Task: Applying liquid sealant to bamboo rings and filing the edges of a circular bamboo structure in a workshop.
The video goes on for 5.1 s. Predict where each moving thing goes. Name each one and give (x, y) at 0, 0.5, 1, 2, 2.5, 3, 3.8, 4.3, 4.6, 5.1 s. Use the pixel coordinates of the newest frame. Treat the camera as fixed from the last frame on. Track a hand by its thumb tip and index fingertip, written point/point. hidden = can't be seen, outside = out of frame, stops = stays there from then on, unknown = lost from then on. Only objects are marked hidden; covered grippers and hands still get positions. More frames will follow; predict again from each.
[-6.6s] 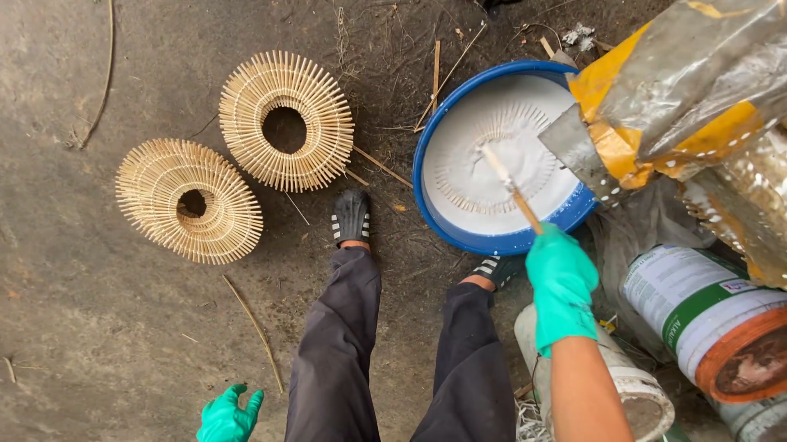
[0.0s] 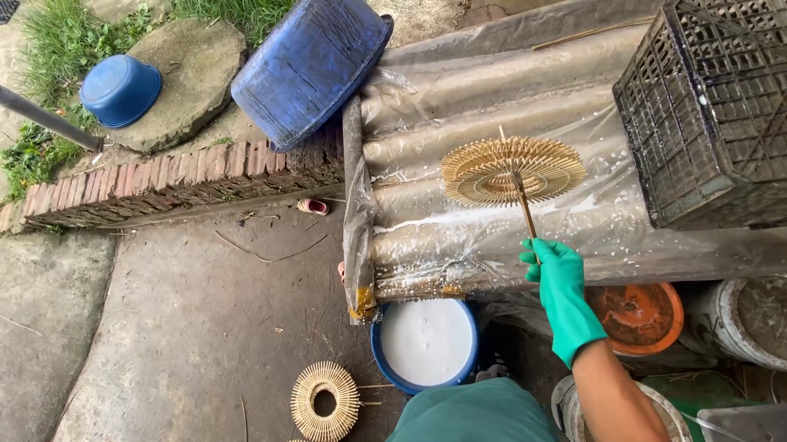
woven bamboo ring: (513, 172) (511, 179) (514, 187) (533, 185) (541, 176) (521, 108) (471, 146) (481, 156) (476, 155) (454, 153)
white-tipped bamboo stick: (521, 196) (521, 202) (522, 208) (525, 207) (532, 201) (604, 213) (571, 234) (539, 229) (574, 198) (578, 196)
right hand: (536, 240)/(528, 243) (535, 243)/(528, 247) (539, 251)/(532, 254) (556, 252)/(550, 255) (569, 242)/(565, 248) (642, 270)/(640, 267) (602, 275)/(607, 275) (574, 262)/(576, 261) (609, 246)/(612, 245) (612, 231)/(615, 231)

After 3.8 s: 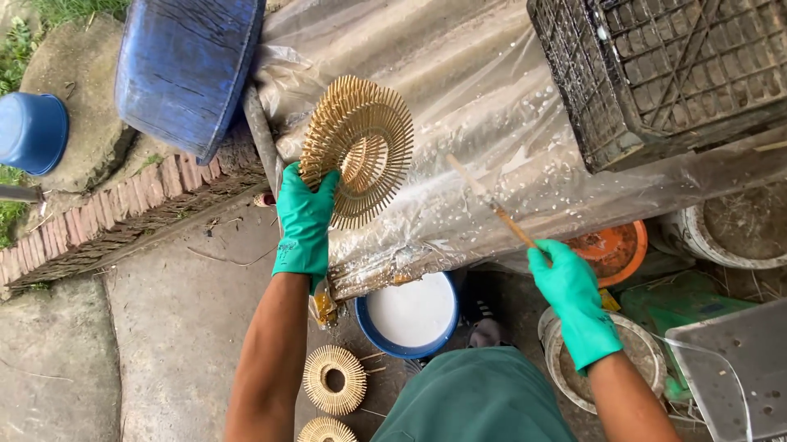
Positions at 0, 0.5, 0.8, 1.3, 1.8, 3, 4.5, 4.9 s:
woven bamboo ring: (357, 151) (371, 159) (361, 163) (339, 165) (352, 163) (367, 169) (367, 179) (380, 175)
white-tipped bamboo stick: (498, 210) (461, 213) (489, 175) (492, 173) (460, 193) (454, 200) (456, 206) (461, 211)
left hand: (337, 175)/(313, 166) (350, 186)/(324, 175) (340, 189)/(312, 178) (322, 193)/(292, 187) (346, 188)/(322, 180) (351, 192)/(330, 184) (354, 202)/(332, 193) (357, 204)/(336, 193)
right hand: (533, 253)/(541, 246) (501, 246)/(506, 240) (532, 224)/(537, 218) (531, 209)/(536, 205) (499, 223)/(504, 221) (498, 227)/(501, 226) (501, 231)/(503, 226) (505, 236)/(507, 233)

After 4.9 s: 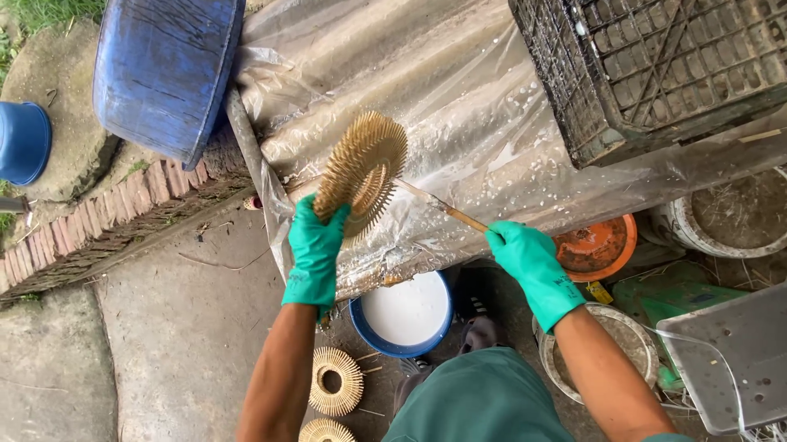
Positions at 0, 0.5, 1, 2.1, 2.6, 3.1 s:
woven bamboo ring: (362, 176) (338, 172) (355, 179) (321, 201) (329, 228) (276, 154)
white-tipped bamboo stick: (448, 209) (457, 206) (451, 209) (481, 179) (575, 20) (639, 18)
left hand: (340, 206)/(317, 196) (334, 206)/(312, 196) (333, 208)/(312, 199) (305, 223)/(289, 215) (299, 257)/(293, 245) (227, 206)/(221, 192)
right hand: (490, 234)/(493, 230) (494, 234)/(498, 229) (495, 235)/(498, 229) (535, 212)/(539, 208) (658, 57)/(685, 57) (741, 277)/(771, 269)

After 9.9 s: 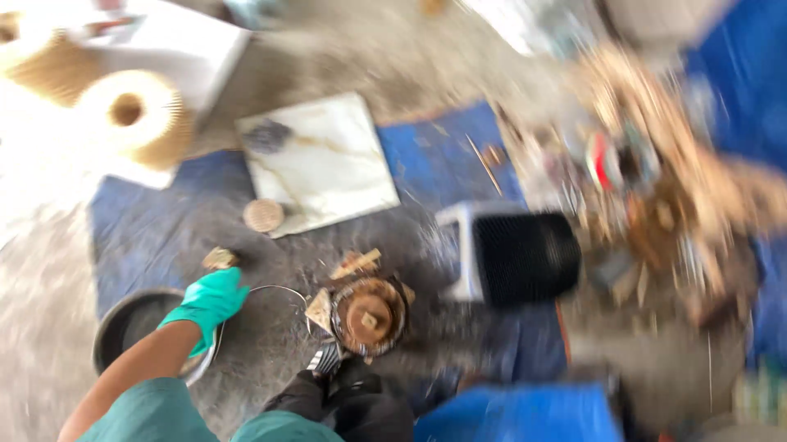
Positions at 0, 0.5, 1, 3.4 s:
left hand: (248, 293)/(238, 286) outside outside (422, 252)/(416, 259)

